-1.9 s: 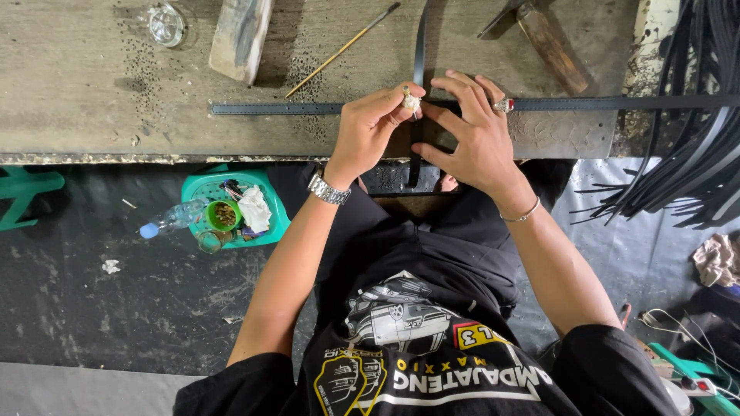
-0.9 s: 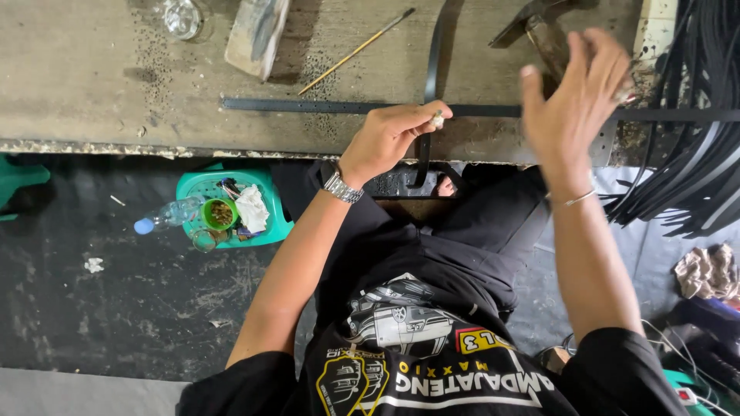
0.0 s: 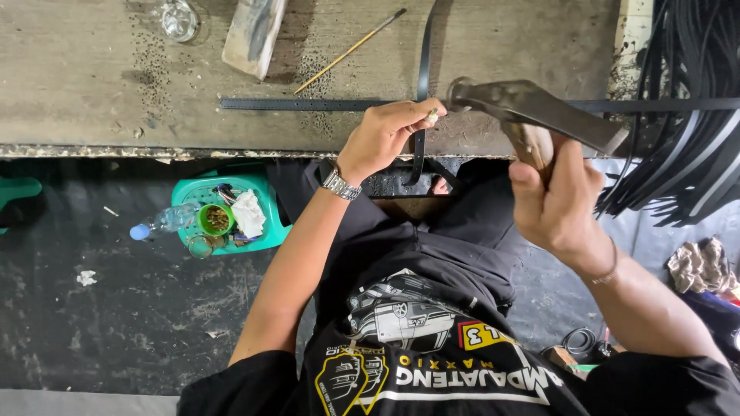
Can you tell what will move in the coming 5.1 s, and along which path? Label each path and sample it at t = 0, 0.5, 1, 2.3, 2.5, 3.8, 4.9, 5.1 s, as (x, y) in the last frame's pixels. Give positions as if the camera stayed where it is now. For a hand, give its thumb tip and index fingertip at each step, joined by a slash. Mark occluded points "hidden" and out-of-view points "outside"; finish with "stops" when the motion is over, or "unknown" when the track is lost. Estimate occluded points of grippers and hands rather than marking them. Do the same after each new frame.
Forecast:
wooden-handled hammer: (532, 139) (531, 38) stops
metal hole punch with white wrapped grip: (431, 118) (431, 116) (385, 77) (418, 127) (418, 128) (422, 120) (417, 83) (410, 85)
black leather strap: (424, 65) (426, 68) (411, 54) (413, 56) (412, 59) (416, 59) (458, 61) (458, 61)
left hand: (427, 121)/(441, 103) (422, 121)/(442, 109) (383, 81)/(395, 63) (413, 131)/(439, 125) (415, 131)/(438, 131) (413, 123)/(441, 124) (410, 89)/(417, 71) (399, 83)/(414, 73)
right hand: (488, 152)/(511, 150) (523, 62)/(551, 42) (428, 130)/(433, 93) (425, 139)/(419, 95) (424, 135)/(421, 94) (419, 139)/(426, 95) (482, 116)/(488, 83) (630, 252)/(636, 276)

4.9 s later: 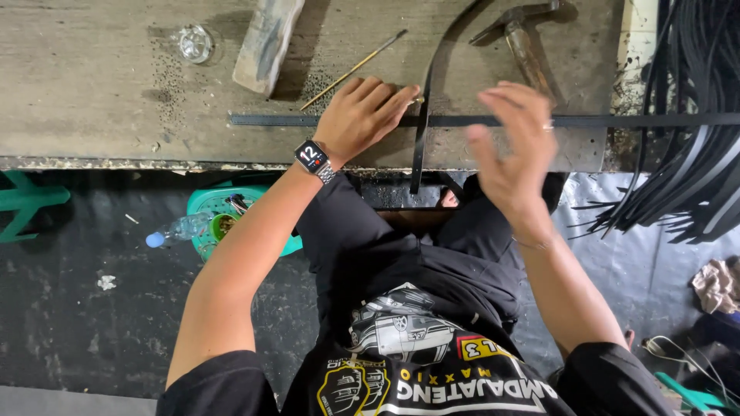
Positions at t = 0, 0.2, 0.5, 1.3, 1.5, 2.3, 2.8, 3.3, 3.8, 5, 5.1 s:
black leather strap: (429, 76) (429, 76) (429, 76) (429, 76) (440, 92) (470, 100) (449, 82) (404, 89) (385, 70) (397, 19) (412, 48)
left hand: (407, 106)/(413, 88) (397, 100)/(410, 90) (401, 100)/(412, 89) (394, 106)/(402, 92) (402, 131)/(413, 122) (437, 142)/(450, 115) (418, 78)/(445, 59) outside outside (405, 96)/(475, 111) (400, 92)/(409, 34)
right hand: (472, 133)/(478, 101) (624, 268)/(629, 294) (526, 225)/(535, 240) (429, 174)/(427, 155) (434, 161)/(420, 150) (467, 146)/(441, 129) (458, 186)/(446, 188) (570, 164)/(567, 154) (681, 84)/(685, 78) (422, 54)/(412, 37) (411, 69)/(402, 48)

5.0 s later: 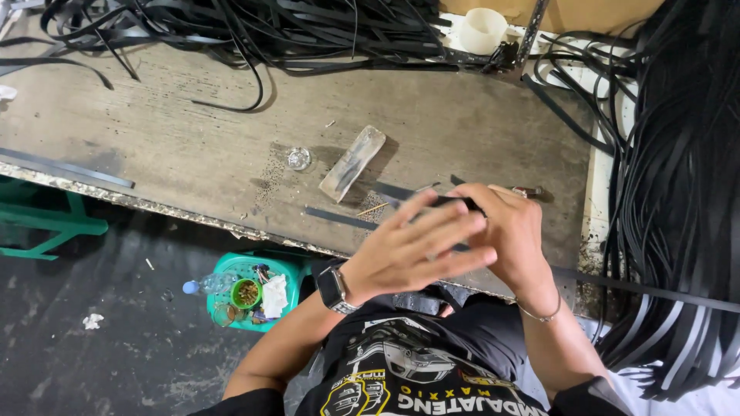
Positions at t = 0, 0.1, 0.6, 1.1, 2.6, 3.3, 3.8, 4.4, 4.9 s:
black leather strap: (462, 205) (470, 220) (405, 211) (335, 161) hidden hidden hidden hidden hidden
left hand: (451, 233)/(495, 253) (448, 230)/(470, 215) (414, 227)/(412, 195) (298, 174)/(291, 164) (417, 239)/(421, 235) (419, 239)/(420, 236) (415, 239)/(420, 222) (413, 246)/(422, 244) (380, 221)/(392, 220)
right hand: (461, 210)/(457, 201) (454, 217)/(452, 206) (420, 220)/(419, 190) (444, 145)/(438, 135) (485, 258)/(485, 250) (484, 256)/(486, 249) (442, 294)/(439, 281) (463, 265)/(464, 252) (469, 253)/(470, 250)

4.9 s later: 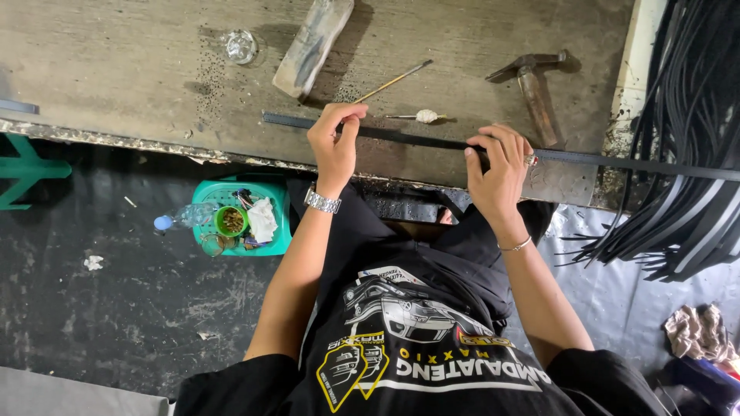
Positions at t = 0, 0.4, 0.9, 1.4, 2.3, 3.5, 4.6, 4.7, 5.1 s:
black leather strap: hidden hidden hidden hidden hidden hidden (707, 231) (707, 232) (711, 269)
left hand: (354, 117)/(369, 112) (390, 133)/(401, 132) (405, 137)/(405, 133) (406, 136)/(404, 129) (409, 134)/(406, 129) (704, 234)/(730, 224) (727, 222)/(716, 202) (727, 223)/(725, 210) (690, 292)/(669, 301)
right hand: (468, 146)/(469, 142) (468, 146)/(468, 137) (469, 145)/(470, 138) (470, 144)/(470, 136) (475, 143)/(475, 136) (720, 243)/outside (697, 246)/(695, 243) (688, 262)/(684, 259) (699, 286)/(659, 252)

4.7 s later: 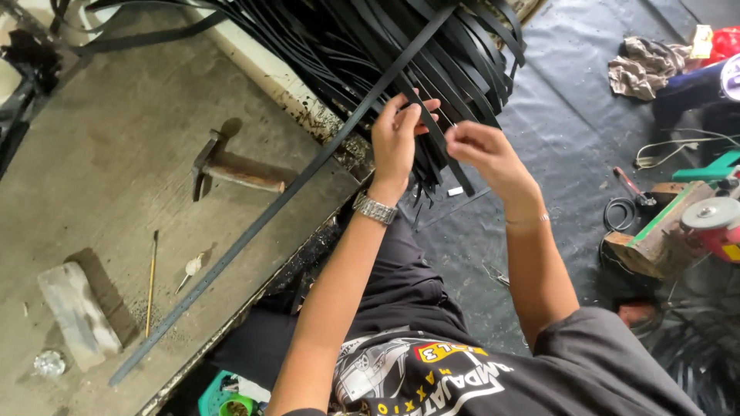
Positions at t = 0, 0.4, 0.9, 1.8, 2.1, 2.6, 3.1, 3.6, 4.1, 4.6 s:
black leather strap: (425, 119) (454, 142) (336, 203) (277, 206) (230, 261) (197, 299) (185, 312) stops
left hand: (418, 107)/(416, 93) (446, 187)/(444, 207) (255, 282)/(270, 278) (176, 329)/(180, 332) (175, 329)/(175, 327) (166, 331)/(168, 329) (164, 329)/(166, 332) (169, 327)/(168, 327) (168, 327)/(166, 322) (165, 327)/(164, 323)
right hand: (446, 146)/(444, 146) (475, 150)/(433, 154) (417, 79)/(404, 90) (423, 13)/(419, 49) (315, 160)/(307, 167) (221, 279)/(216, 277) (197, 301)/(197, 296) (198, 300)/(198, 295) (201, 294)/(201, 290) (198, 293)/(194, 292)

